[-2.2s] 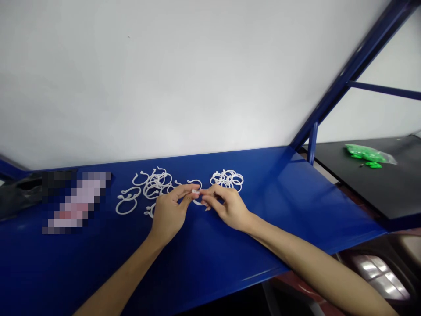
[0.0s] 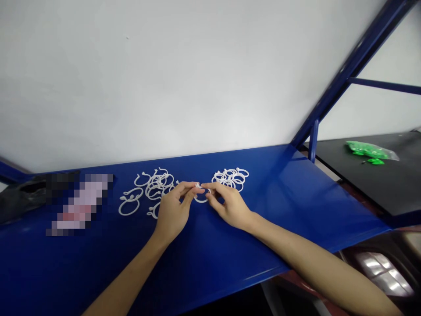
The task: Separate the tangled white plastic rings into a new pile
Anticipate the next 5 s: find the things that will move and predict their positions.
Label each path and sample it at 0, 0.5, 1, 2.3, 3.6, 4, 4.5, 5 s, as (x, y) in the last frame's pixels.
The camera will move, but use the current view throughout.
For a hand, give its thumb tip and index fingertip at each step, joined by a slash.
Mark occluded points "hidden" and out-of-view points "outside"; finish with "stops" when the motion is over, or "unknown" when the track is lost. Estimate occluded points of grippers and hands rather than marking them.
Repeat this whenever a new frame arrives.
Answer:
white plastic ring: (201, 194) (206, 187) (238, 174) hidden hidden hidden hidden hidden
white plastic ring: hidden hidden hidden (202, 195) (235, 172) hidden hidden hidden
white plastic ring: hidden hidden hidden hidden (171, 179) (173, 179) (198, 191) (204, 187)
left hand: (198, 186)/(199, 186) (196, 186)/(199, 178) (182, 190)/(181, 192) (201, 189)/(202, 190) (169, 187)/(176, 182) (176, 184)/(179, 178) (194, 185)/(196, 184) (197, 189)/(201, 182)
right hand: (208, 195)/(200, 189) (213, 186)/(204, 181) (240, 166)/(238, 167) (208, 194)/(207, 197) (235, 164)/(234, 162) (225, 171)/(223, 166) (208, 201)/(199, 186) (209, 191)/(207, 192)

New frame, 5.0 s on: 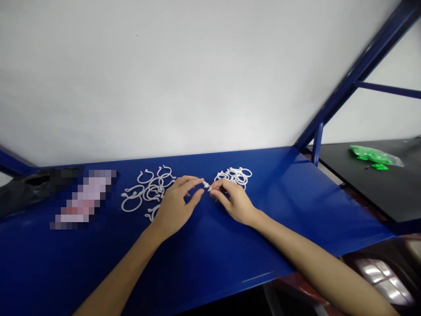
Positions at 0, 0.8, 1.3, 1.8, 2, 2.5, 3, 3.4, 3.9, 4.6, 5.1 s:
white plastic ring: (207, 186) (211, 188) (212, 190) (235, 174) hidden hidden hidden hidden hidden hidden hidden
white plastic ring: (176, 195) (176, 195) (176, 195) (182, 196) (184, 194) (207, 195) (209, 196) (237, 170) hidden hidden hidden
white plastic ring: hidden hidden hidden hidden hidden hidden hidden hidden (173, 182) (183, 184) (183, 182)
white plastic ring: hidden hidden hidden hidden hidden hidden hidden hidden hidden (215, 180) (200, 181)
left hand: (201, 188)/(204, 181) (205, 197)/(215, 182) (207, 198)/(218, 184) (180, 191)/(184, 192) (183, 186)/(184, 185) (205, 191)/(204, 189) (204, 192)/(207, 190) (173, 186)/(172, 178) (172, 185)/(173, 183) (181, 186)/(181, 188) (182, 186)/(183, 187)
right hand: (212, 190)/(210, 191) (213, 187)/(215, 192) (213, 187)/(214, 193) (233, 173)/(232, 174) (232, 173)/(230, 173) (211, 193)/(206, 191) (213, 194)/(206, 191) (238, 166)/(235, 165) (240, 171)/(236, 171) (218, 182)/(223, 162) (217, 184)/(225, 160)

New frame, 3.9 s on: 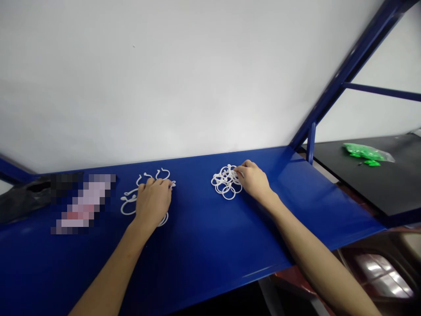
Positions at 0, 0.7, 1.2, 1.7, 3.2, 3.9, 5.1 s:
white plastic ring: (172, 184) (181, 186) (182, 184) (202, 195) (206, 197) (222, 177) hidden
white plastic ring: (162, 175) (162, 175) (162, 175) (162, 175) (162, 175) (162, 175) (204, 191)
white plastic ring: (228, 192) (227, 193) (227, 198) hidden hidden (231, 203) (231, 203)
left hand: (170, 187)/(172, 186) (179, 188)/(180, 190) (180, 188)/(181, 189) (202, 189)/(202, 190) (202, 188)/(206, 189) (189, 183)/(189, 172) (203, 195)/(202, 193)
right hand: (237, 171)/(233, 171) (216, 183)/(220, 163) (214, 185)/(221, 161) (208, 195)/(202, 191) (211, 191)/(209, 194) (220, 176)/(217, 175) (212, 189)/(208, 182)

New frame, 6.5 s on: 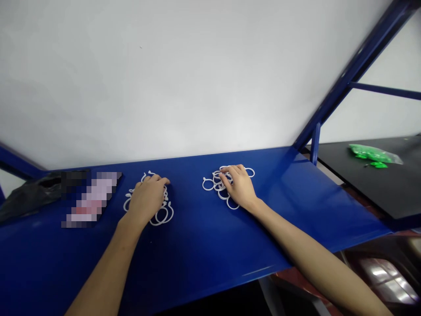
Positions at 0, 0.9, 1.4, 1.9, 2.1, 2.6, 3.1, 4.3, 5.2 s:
white plastic ring: hidden (194, 194) (197, 199) (201, 196) (200, 196) (205, 196) (209, 199) (204, 193) (244, 172)
white plastic ring: hidden (192, 196) (195, 202) (201, 201) (202, 202) (188, 209) (183, 230) stops
white plastic ring: hidden (184, 186) (194, 190) (180, 191) (175, 190) (160, 187) stops
left hand: (161, 188)/(169, 183) (178, 182)/(175, 185) (189, 186)/(186, 189) (176, 183)/(183, 184) (178, 184)/(188, 176) (201, 193)/(200, 191) (202, 195)/(207, 192) (202, 188)/(201, 182) (195, 209)/(199, 200)
right hand: (220, 175)/(220, 174) (203, 203)/(202, 192) (207, 201)/(202, 192) (209, 201)/(196, 193) (208, 203)/(196, 194) (210, 201)/(202, 185) (212, 192)/(205, 185) (209, 193)/(206, 185) (243, 167)/(240, 166)

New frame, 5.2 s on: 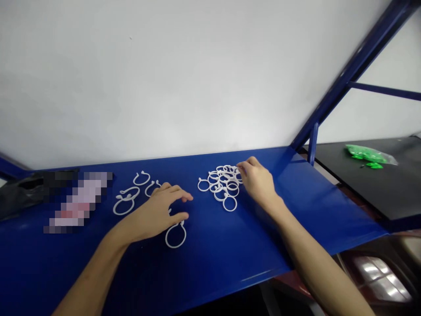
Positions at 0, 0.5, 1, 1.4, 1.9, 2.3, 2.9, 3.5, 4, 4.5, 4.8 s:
white plastic ring: (241, 173) (249, 178) (248, 181) (248, 181) (248, 181) (248, 181) hidden hidden hidden hidden hidden
white plastic ring: (175, 235) (185, 210) (192, 201) (194, 195) (198, 200) (206, 195) (244, 184) (247, 187) stops
white plastic ring: (153, 189) (153, 189) (153, 189) (153, 189) (153, 189) (153, 189) hidden hidden (190, 180) (194, 191) (196, 194)
left hand: (189, 212)/(194, 202) (191, 200)/(189, 203) (198, 191)/(195, 191) (196, 187)/(192, 181) (198, 192)/(196, 192) (201, 191)/(202, 181) (160, 188)/(164, 184) (170, 184)/(174, 182) (184, 182)/(180, 181) (193, 184)/(192, 191) (191, 188)/(193, 197)
right hand: (240, 168)/(237, 167) (252, 168)/(252, 168) (201, 202)/(201, 191) (200, 204)/(202, 192) (208, 200)/(200, 200) (211, 190)/(209, 191) (245, 181)/(242, 182) (247, 176)/(245, 177) (193, 185)/(196, 182) (201, 191)/(192, 185) (206, 195)/(193, 189)

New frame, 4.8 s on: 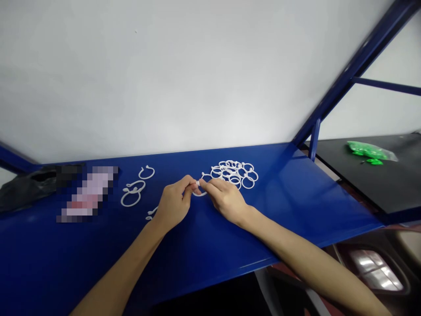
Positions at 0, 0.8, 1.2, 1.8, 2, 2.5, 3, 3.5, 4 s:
white plastic ring: (199, 188) (246, 182) hidden hidden hidden hidden hidden hidden hidden
white plastic ring: (146, 173) (146, 173) (150, 174) (200, 178) (196, 178) (203, 185) (207, 182) (227, 171) hidden
white plastic ring: (166, 211) (166, 211) (166, 211) (166, 211) (166, 211) (166, 211) (166, 211) (166, 211) (175, 195)
left hand: (195, 182)/(197, 190) (164, 177)/(163, 171) (159, 177)/(153, 178) (192, 175)/(192, 179) (194, 175)/(197, 178) (199, 180)/(201, 176) (206, 186)/(209, 180) (165, 202)/(173, 190) (175, 187)/(176, 187)
right hand: (209, 188)/(197, 183) (246, 179)/(244, 180) (246, 183)/(243, 182) (226, 176)/(223, 173) (202, 177)/(203, 165) (206, 184)/(204, 187) (206, 188)/(202, 190) (225, 169)/(223, 169) (216, 177)/(215, 179)

